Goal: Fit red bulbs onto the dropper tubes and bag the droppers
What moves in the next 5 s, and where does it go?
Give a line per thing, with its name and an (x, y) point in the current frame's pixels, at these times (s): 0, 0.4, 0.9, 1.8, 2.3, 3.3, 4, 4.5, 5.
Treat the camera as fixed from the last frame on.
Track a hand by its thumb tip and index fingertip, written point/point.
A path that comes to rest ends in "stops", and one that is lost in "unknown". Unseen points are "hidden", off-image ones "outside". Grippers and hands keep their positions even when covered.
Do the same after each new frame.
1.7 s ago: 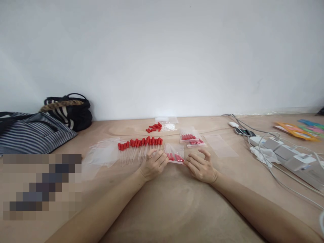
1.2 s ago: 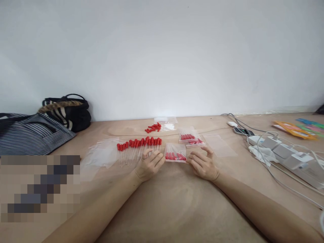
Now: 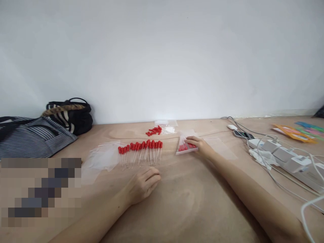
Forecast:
clear zip bag: (222, 147) (222, 147) (219, 145) (150, 197) (142, 193) (139, 195) (145, 190) (144, 188) (145, 187)
pair of red-bulb droppers: hidden hidden hidden hidden (160, 152) (160, 152) (160, 152) (161, 152) (172, 159)
left hand: (157, 180)/(161, 182) (157, 177)/(160, 180) (158, 178)/(161, 180) (157, 186)/(159, 170) (166, 213)/(160, 171) (167, 213)/(162, 169) (167, 204)/(162, 167) (163, 212)/(160, 168) (161, 207)/(160, 167)
right hand: (193, 148)/(184, 142) (204, 140)/(198, 135) (217, 140)/(221, 141) (172, 170)/(173, 171) (168, 188)/(165, 187) (168, 212)/(155, 193) (165, 152)/(166, 150) (160, 146)/(162, 146) (172, 149)/(172, 150)

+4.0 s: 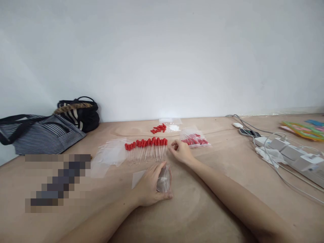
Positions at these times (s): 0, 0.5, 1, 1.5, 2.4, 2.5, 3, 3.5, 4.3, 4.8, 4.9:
pair of red-bulb droppers: (165, 148) (166, 149) (178, 155) (190, 170) (174, 174) (174, 172) (168, 179) (164, 178) (161, 178) stops
red-bulb dropper: hidden hidden (173, 147) (173, 147) (173, 147) (173, 147) (173, 147) (173, 147) (170, 143) (168, 150) (170, 153)
pair of red-bulb droppers: hidden hidden hidden (162, 149) (162, 149) (162, 149) (162, 149) (162, 149) (162, 149) (165, 154) (167, 158)
left hand: (173, 198)/(167, 163) (169, 204)/(166, 163) (168, 200)/(166, 162) (172, 195)/(168, 161) (171, 192)/(167, 161) (172, 193)/(167, 161) (172, 194)/(169, 161) (173, 195)/(171, 161) (167, 198)/(164, 163) stops
right hand: (170, 148)/(171, 147) (165, 143)/(166, 143) (176, 145)/(176, 146) (195, 162)/(195, 159) (182, 174)/(179, 166) (183, 177)/(179, 165) (176, 180)/(173, 175) (171, 179)/(175, 173) (166, 140)/(167, 140) (165, 147)/(166, 148) (168, 150)/(169, 150)

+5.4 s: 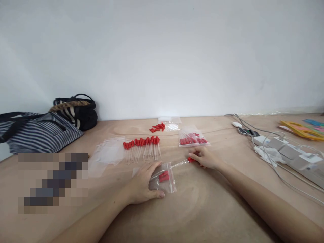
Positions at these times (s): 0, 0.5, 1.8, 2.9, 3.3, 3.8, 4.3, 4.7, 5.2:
red-bulb dropper: (184, 161) (184, 162) (191, 163) (191, 163) (184, 164) (187, 165) (187, 170) (176, 179) (168, 187)
pair of red-bulb droppers: (181, 163) (182, 163) (166, 177) (158, 175) (157, 177) hidden hidden hidden hidden
left hand: (162, 196)/(162, 163) (162, 195)/(161, 163) (166, 193)/(166, 166) (166, 193)/(166, 163) (167, 195)/(165, 166) (171, 200)/(169, 170) stops
right hand: (188, 156)/(191, 159) (191, 157)/(190, 159) (174, 180)/(169, 177) (165, 177)/(165, 179) (189, 171)/(189, 163) (195, 162)/(197, 164) (195, 166)/(196, 167) (182, 177)/(182, 178) (174, 189)/(177, 183)

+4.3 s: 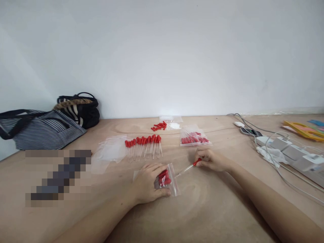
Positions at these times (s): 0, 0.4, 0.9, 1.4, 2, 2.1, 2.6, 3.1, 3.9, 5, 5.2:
red-bulb dropper: (188, 169) (177, 178) (169, 185) (165, 186) hidden hidden hidden hidden hidden hidden hidden
pair of red-bulb droppers: hidden hidden (159, 146) (159, 146) (159, 146) (159, 146) (163, 143) (189, 163) (176, 182) (163, 185) hidden
left hand: (171, 197)/(169, 168) (171, 197)/(169, 168) (171, 196)/(169, 169) (172, 198)/(171, 169) (173, 199)/(170, 166) (172, 197)/(171, 166) (169, 197)/(169, 167) (170, 194)/(170, 166) (170, 193)/(169, 166) (172, 199)/(171, 168) (174, 205)/(173, 169)
right hand: (197, 166)/(197, 166) (183, 176)/(183, 176) (175, 187)/(178, 182) (172, 187)/(175, 183) (173, 168)/(175, 164) (166, 150)/(170, 149) (159, 142)/(162, 137) (191, 154)/(194, 149) (183, 184)/(184, 180) (166, 190)/(171, 188) (170, 189)/(176, 179)

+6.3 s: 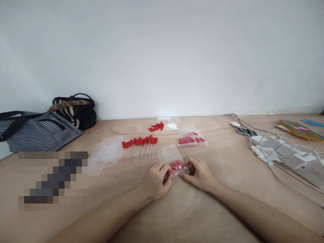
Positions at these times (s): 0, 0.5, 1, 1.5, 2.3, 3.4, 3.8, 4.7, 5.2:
clear zip bag: (172, 162) (172, 156) (172, 152) (172, 151) (173, 152) (173, 152) (171, 152) stops
left hand: (169, 175)/(171, 176) (163, 168)/(168, 166) (163, 164)/(168, 165) (163, 163)/(165, 165) (164, 162)/(165, 164) (165, 162)/(167, 163) (166, 163)/(170, 163) (162, 161)/(167, 160) (164, 162)/(167, 162)
right hand: (182, 175)/(186, 169) (171, 165)/(176, 162) (181, 163)/(177, 157) (185, 162)/(183, 164) (182, 160)/(181, 161) (174, 159)/(172, 160) (173, 161)/(170, 162) (179, 159)/(178, 162) (182, 158)/(181, 161)

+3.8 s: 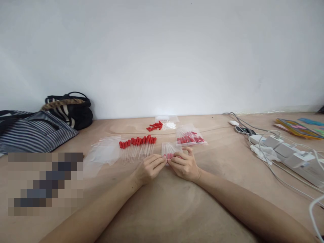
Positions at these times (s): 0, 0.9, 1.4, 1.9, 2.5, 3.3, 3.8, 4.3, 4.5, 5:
clear zip bag: (170, 153) (169, 153) (168, 154) (166, 154) (190, 135) stops
row of red-bulb droppers: (137, 147) (137, 147) (137, 147) (137, 147) (137, 147) (137, 147) (141, 147) (151, 144) (156, 143) (154, 145)
stack of empty clear zip bags: (103, 152) (103, 152) (103, 152) (103, 152) (103, 152) (103, 152) (107, 155) (112, 154) (115, 154) (111, 155)
left hand: (165, 164)/(169, 164) (160, 162)/(165, 161) (162, 162)/(166, 162) (164, 164)/(167, 165) (161, 164)/(165, 165) (118, 155)/(113, 148) (132, 153)/(132, 144) (148, 151)/(147, 142) (155, 150)/(155, 140) (139, 142)/(137, 139)
right hand: (171, 162)/(168, 163) (178, 160)/(176, 162) (181, 159)/(179, 162) (178, 160)/(169, 158) (202, 139)/(196, 136) (166, 161)/(163, 158) (145, 158)/(146, 142) (153, 157)/(153, 146) (160, 155)/(158, 145) (161, 152)/(160, 145)

